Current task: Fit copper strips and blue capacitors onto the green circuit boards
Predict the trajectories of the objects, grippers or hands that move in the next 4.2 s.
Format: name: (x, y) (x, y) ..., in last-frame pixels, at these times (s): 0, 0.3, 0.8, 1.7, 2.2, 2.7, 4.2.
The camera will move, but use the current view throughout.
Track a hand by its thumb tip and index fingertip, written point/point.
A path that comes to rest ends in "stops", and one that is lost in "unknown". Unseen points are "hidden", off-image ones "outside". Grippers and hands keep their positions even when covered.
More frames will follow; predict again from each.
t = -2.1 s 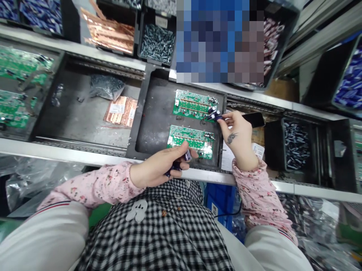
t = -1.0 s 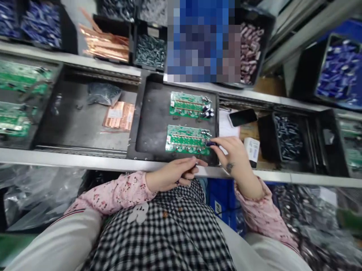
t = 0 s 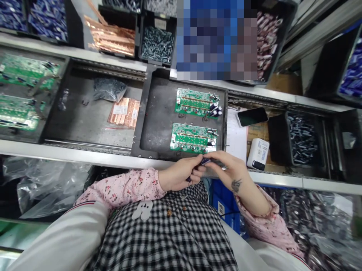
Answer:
blue capacitor: (206, 160) (214, 149) (213, 151) (220, 152) stops
left hand: (203, 156)/(206, 164) (190, 158)/(200, 154) (219, 118)/(222, 115) (199, 61)/(202, 55) (205, 57)/(206, 56) (220, 132)/(226, 134) (240, 107)/(234, 110)
right hand: (208, 162)/(204, 156) (215, 151)/(215, 148) (215, 155)/(211, 153) (232, 149)/(226, 145) (232, 151)/(226, 145) unknown

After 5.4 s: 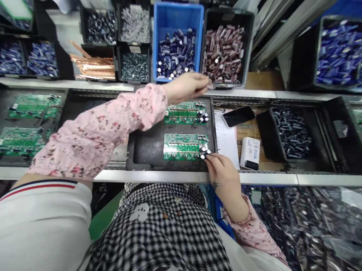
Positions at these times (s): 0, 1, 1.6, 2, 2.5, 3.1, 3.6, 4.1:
black tray with two green circuit boards: (171, 134) (171, 134) (171, 134) (171, 134) (171, 134) (205, 131) (293, 133) (308, 135)
black tray with two green circuit boards: (25, 126) (25, 126) (25, 126) (25, 126) (25, 126) hidden hidden (40, 128)
brown capacitor: hidden (148, 150) (153, 142) (159, 141) (178, 119) hidden hidden hidden
left hand: (206, 83)/(211, 84) (147, 141)/(162, 153) (152, 139)/(155, 144) (158, 140)/(158, 146) (131, 151)/(135, 148) (163, 156)/(166, 147) unknown
right hand: (208, 162)/(205, 157) (169, 120)/(169, 120) (169, 120)/(171, 118) (160, 138)/(157, 133) (179, 120)/(178, 120) (173, 161)/(173, 140) (257, 151)/(251, 143) (273, 148)/(267, 137)

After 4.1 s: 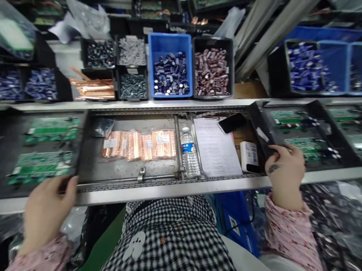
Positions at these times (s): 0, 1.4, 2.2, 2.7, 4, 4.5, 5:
black tray with two green circuit boards: (300, 137) (287, 133) stops
black tray with two green circuit boards: (37, 152) (159, 140) stops
small black capacitor: hidden hidden (181, 120) (195, 117) hidden hidden hidden
small black capacitor: hidden hidden hidden hidden (194, 128) (199, 149) (198, 149)
left hand: (86, 183)/(92, 195) (113, 56)/(109, 54) (180, 127)/(184, 118) unknown
right hand: (271, 151)/(264, 141) (201, 131)/(204, 124) (181, 125)/(177, 123) (196, 118)/(194, 119) (194, 131)/(191, 131) (202, 150)/(200, 148) (200, 150)/(200, 149)

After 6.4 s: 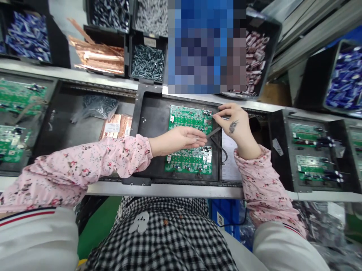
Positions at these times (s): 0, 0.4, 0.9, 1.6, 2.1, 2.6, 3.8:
small grey component: hidden hidden hidden (215, 157) (211, 154) (209, 152) hidden
left hand: (199, 141)/(206, 138) (206, 140)/(202, 142) (202, 136)/(202, 135) (159, 68)/(157, 69) (154, 64)/(156, 64) (207, 134)/(210, 131) (154, 68)/(155, 67)
right hand: (214, 115)/(214, 117) (214, 115)/(213, 118) (206, 130)/(203, 121) (220, 159)/(215, 158) (213, 154)/(212, 156) (211, 154)/(210, 155) (213, 114)/(211, 117)

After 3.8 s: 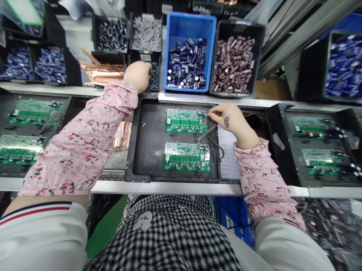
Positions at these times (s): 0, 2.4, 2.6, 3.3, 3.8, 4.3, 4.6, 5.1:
bunch of copper strips: hidden hidden (173, 102) (186, 107) (172, 88) (164, 88) (164, 87) (167, 90)
copper strip: hidden hidden hidden (184, 121) (183, 119) (182, 118) (181, 119) (177, 120)
right hand: (208, 114)/(207, 117) (210, 151)/(207, 150) (207, 144)/(208, 133) (186, 121)/(192, 123) (189, 120)/(186, 121) (191, 118)/(188, 122) (187, 117)/(184, 117) (187, 109)/(182, 111)

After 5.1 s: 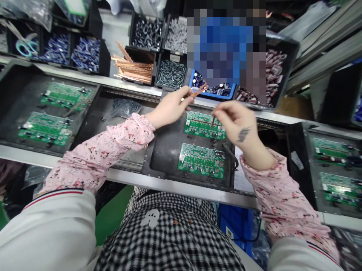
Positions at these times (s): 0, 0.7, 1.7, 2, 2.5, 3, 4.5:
bunch of copper strips: (197, 92) (186, 106) (190, 134) (195, 148) hidden hidden hidden
left hand: (192, 101)/(195, 103) (186, 111)/(185, 116) (181, 132)/(186, 135) (188, 145)/(194, 145) (192, 134)/(193, 131) (199, 106)/(201, 101) (218, 68)/(220, 65)
right hand: (215, 113)/(208, 114) (199, 126)/(191, 125) (204, 160)/(198, 156) (203, 161)/(197, 155) (207, 169)/(200, 166) (213, 150)/(207, 146) (245, 133)/(236, 133)

